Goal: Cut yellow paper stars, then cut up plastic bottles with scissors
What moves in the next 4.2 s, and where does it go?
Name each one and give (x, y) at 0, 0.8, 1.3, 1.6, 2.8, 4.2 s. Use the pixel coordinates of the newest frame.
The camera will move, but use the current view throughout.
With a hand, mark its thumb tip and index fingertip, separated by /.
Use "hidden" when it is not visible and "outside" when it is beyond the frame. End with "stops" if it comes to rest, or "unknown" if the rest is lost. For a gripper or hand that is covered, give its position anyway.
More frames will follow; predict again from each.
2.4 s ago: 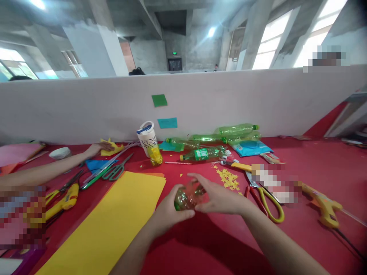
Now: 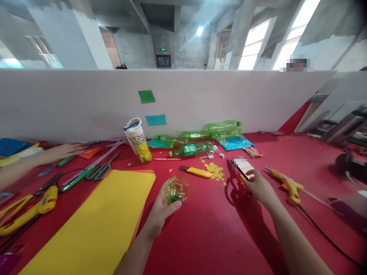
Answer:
cut-off green plastic bottle top: (175, 192) (190, 202) (188, 200) (185, 200) (194, 208) (165, 188)
scissors with red and yellow handles: (240, 173) (208, 194) (214, 191) (213, 195) (209, 193) (201, 204)
left hand: (179, 197)/(175, 180) (191, 217)/(184, 186) (192, 213)/(181, 187) (189, 210)/(181, 185) (195, 225)/(190, 195) (167, 196)/(165, 181)
right hand: (242, 179)/(245, 176) (198, 199)/(204, 200) (202, 198)/(209, 196) (205, 202)/(206, 197) (201, 200)/(205, 198) (198, 210)/(206, 211)

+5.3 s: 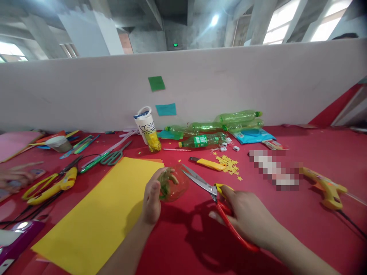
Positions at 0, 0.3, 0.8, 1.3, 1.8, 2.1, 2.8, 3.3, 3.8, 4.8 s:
cut-off green plastic bottle top: (173, 184) (174, 187) (175, 185) (171, 183) (168, 185) (169, 188) (171, 190) (173, 187) (177, 176) (177, 176)
scissors with red and yellow handles: (217, 195) (218, 196) (218, 198) (218, 197) (218, 197) (220, 193) (218, 197) (218, 194) (221, 189) (221, 188)
left hand: (156, 180)/(171, 172) (156, 179)/(172, 172) (159, 174)/(173, 172) (158, 170)/(175, 176) (159, 168)/(176, 176) (160, 168)/(175, 180) (164, 171)/(179, 183) (166, 169)/(185, 183) (167, 174)/(180, 170) (181, 187)/(175, 165)
right hand: (215, 210)/(226, 206) (214, 207)/(224, 206) (214, 204)/(227, 209) (216, 202)/(228, 208) (215, 205)/(227, 208) (217, 202)/(229, 204) (217, 204)/(228, 206) (215, 201)/(227, 207) (214, 194)/(225, 203) (216, 197)/(224, 197)

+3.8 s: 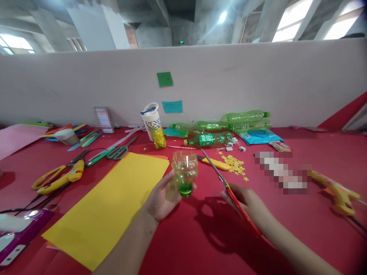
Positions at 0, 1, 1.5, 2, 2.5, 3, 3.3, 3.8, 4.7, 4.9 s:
cut-off green plastic bottle top: (185, 173) (185, 173) (183, 177) (187, 175) (189, 174) (183, 174) (185, 176) (183, 175) (183, 181) (179, 182)
left hand: (175, 171)/(188, 167) (189, 184)/(183, 162) (186, 191)/(182, 163) (191, 186)/(185, 165) (193, 188)/(185, 164) (184, 190)/(181, 162) (183, 191)/(183, 163) (180, 190)/(182, 163) (169, 171)/(181, 168) (166, 169)/(178, 168)
right hand: (221, 193)/(232, 202) (223, 196)/(231, 196) (226, 197)/(231, 190) (222, 196)/(233, 201) (222, 194)/(232, 199) (225, 197)/(231, 191) (225, 197)/(233, 195) (225, 198)/(233, 197) (222, 202)/(230, 199) (224, 201)/(231, 200)

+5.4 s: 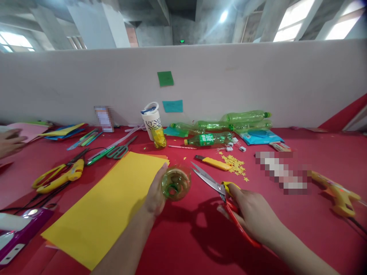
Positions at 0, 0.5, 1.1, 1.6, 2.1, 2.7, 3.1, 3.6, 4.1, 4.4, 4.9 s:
cut-off green plastic bottle top: (176, 183) (189, 192) (206, 188) (194, 187) (184, 176) (199, 176) (204, 185) (196, 183) (184, 172) stops
scissors with red and yellow handles: (225, 193) (227, 190) (235, 191) (244, 184) (230, 187) (238, 172) (245, 171) (241, 173) (224, 189) (221, 191) (221, 192)
left hand: (167, 166)/(177, 168) (181, 176)/(192, 177) (193, 179)/(190, 168) (185, 178)/(194, 169) (176, 171)/(185, 165) (197, 184)/(188, 168) (208, 202)/(198, 172) (203, 192)/(191, 166) (188, 181)/(177, 160) stops
right hand: (223, 204)/(230, 202) (222, 198)/(229, 215) (221, 198)/(227, 203) (228, 186)/(229, 198) (221, 194)/(224, 205) (221, 181)/(222, 183) (225, 178)/(228, 179) (227, 182)/(229, 186) (221, 197)/(227, 193) (217, 198)/(225, 197) (218, 197)/(226, 199)

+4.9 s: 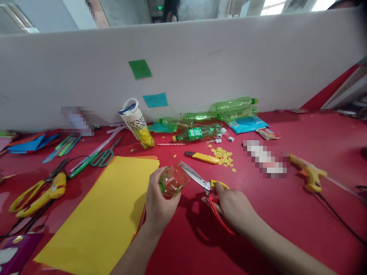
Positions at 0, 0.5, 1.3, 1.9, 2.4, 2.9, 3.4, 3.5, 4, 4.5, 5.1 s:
cut-off green plastic bottle top: (174, 180) (172, 179) (171, 181) (173, 186) (168, 187) (170, 187) (167, 186) (165, 186) (169, 190) (174, 185) (174, 177)
left hand: (177, 185)/(163, 169) (178, 186)/(163, 169) (179, 191)/(167, 169) (176, 202)/(172, 173) (170, 207)/(169, 173) (174, 201)/(169, 172) (165, 200)/(166, 171) (163, 199)/(166, 171) (167, 201)/(168, 174) (162, 179)/(180, 173) (170, 183)/(173, 167)
right hand: (207, 195)/(215, 194) (208, 195)/(216, 195) (211, 194)/(217, 190) (209, 196)/(216, 192) (209, 198)/(218, 195) (209, 198)/(217, 194) (212, 199)/(219, 195) (212, 199)/(219, 195) (209, 199)/(218, 196) (212, 189)/(222, 194) (211, 191)/(222, 196)

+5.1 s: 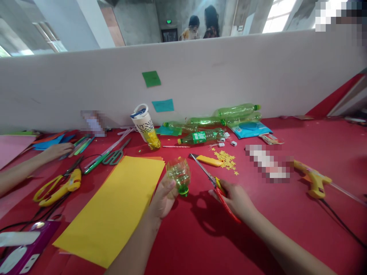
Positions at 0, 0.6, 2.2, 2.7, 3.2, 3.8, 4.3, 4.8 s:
cut-off green plastic bottle top: (179, 176) (177, 174) (183, 136) (177, 135) (188, 144) (200, 154) (194, 151) (187, 150)
scissors with red and yellow handles: (217, 186) (217, 186) (233, 163) (259, 154) (244, 152) (230, 144) (230, 144) (233, 148)
left hand: (175, 180)/(178, 166) (179, 183)/(174, 165) (176, 143)/(178, 117) (191, 140)/(174, 122) unknown
right hand: (213, 191)/(224, 196) (212, 192)/(222, 197) (225, 171)/(229, 179) (240, 160)/(245, 156) (231, 160)/(248, 160) (218, 149)/(223, 170) (225, 148)/(221, 165) (224, 153)/(227, 164)

